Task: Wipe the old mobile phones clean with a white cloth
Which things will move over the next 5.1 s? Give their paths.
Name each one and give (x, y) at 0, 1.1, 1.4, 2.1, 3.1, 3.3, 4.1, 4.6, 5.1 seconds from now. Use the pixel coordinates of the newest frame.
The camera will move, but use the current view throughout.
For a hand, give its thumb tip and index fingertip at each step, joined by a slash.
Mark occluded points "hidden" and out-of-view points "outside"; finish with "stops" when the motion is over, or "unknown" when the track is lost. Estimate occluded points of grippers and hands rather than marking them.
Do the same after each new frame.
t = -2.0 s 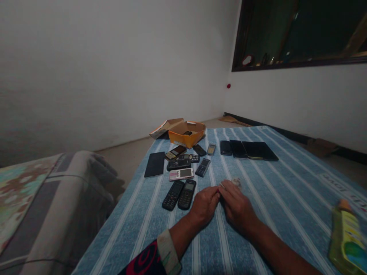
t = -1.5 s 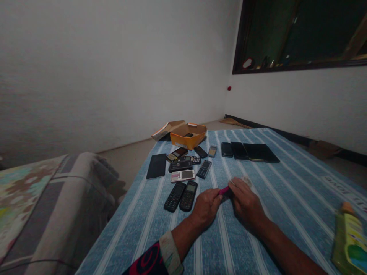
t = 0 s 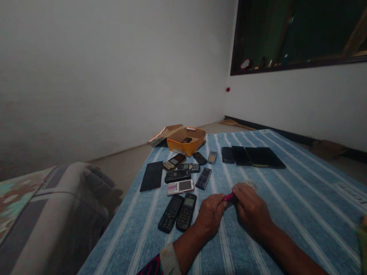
white cloth: (250, 186) (243, 189) (246, 188) (250, 185) (249, 185) (251, 185) (253, 186) (244, 189) (251, 187)
right hand: (239, 198)/(229, 191) (234, 202)/(224, 199) (236, 200)/(226, 196) (240, 197)/(231, 193) (239, 198)/(229, 193) (241, 197)/(231, 193) (243, 197)/(232, 191) (234, 202)/(225, 202) (239, 199)/(231, 199)

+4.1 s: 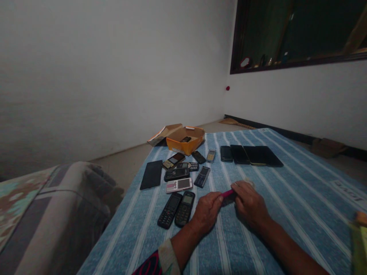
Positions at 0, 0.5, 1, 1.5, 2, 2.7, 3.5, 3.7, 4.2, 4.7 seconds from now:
white cloth: (249, 183) (240, 187) (247, 185) (246, 190) (243, 189) (243, 190) (248, 190) (242, 189) (245, 190) (245, 192)
left hand: (222, 197)/(226, 204) (223, 198)/(229, 202) (223, 198)/(227, 204) (223, 198)/(228, 204) (223, 198)/(228, 202) (224, 198)/(228, 204) (224, 199)/(228, 206) (224, 200)/(228, 205) (225, 201)/(227, 211) (228, 207)/(230, 212)
right hand: (239, 194)/(229, 189) (231, 200)/(222, 199) (235, 197)/(227, 196) (232, 200)/(225, 199) (232, 200)/(223, 197) (231, 202)/(223, 200) (233, 201)/(225, 198) (231, 202)/(223, 201) (231, 202)/(224, 203) (232, 205)/(226, 208)

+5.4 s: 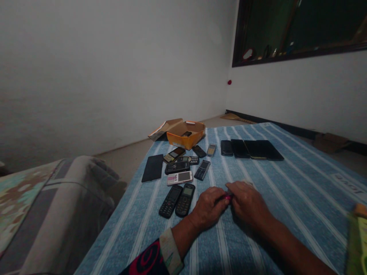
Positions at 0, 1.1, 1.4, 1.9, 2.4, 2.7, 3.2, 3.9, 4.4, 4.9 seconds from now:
pink mobile phone: (228, 198) (229, 205) (232, 203) (229, 205) (229, 205) (232, 204) (228, 206) stops
white cloth: (249, 184) (249, 192) (253, 188) (246, 194) (246, 192) (255, 192) (247, 195) (246, 194) (252, 194) (245, 194)
left hand: (229, 201)/(230, 203) (234, 213)/(230, 206) stops
right hand: (235, 195)/(226, 191) (240, 208)/(227, 200) (247, 204)/(234, 196) (239, 212)/(226, 199) (239, 210)/(226, 201) (246, 206)/(232, 195) (236, 212)/(223, 201) (236, 213)/(222, 200) (241, 209)/(228, 197) (234, 215)/(220, 199)

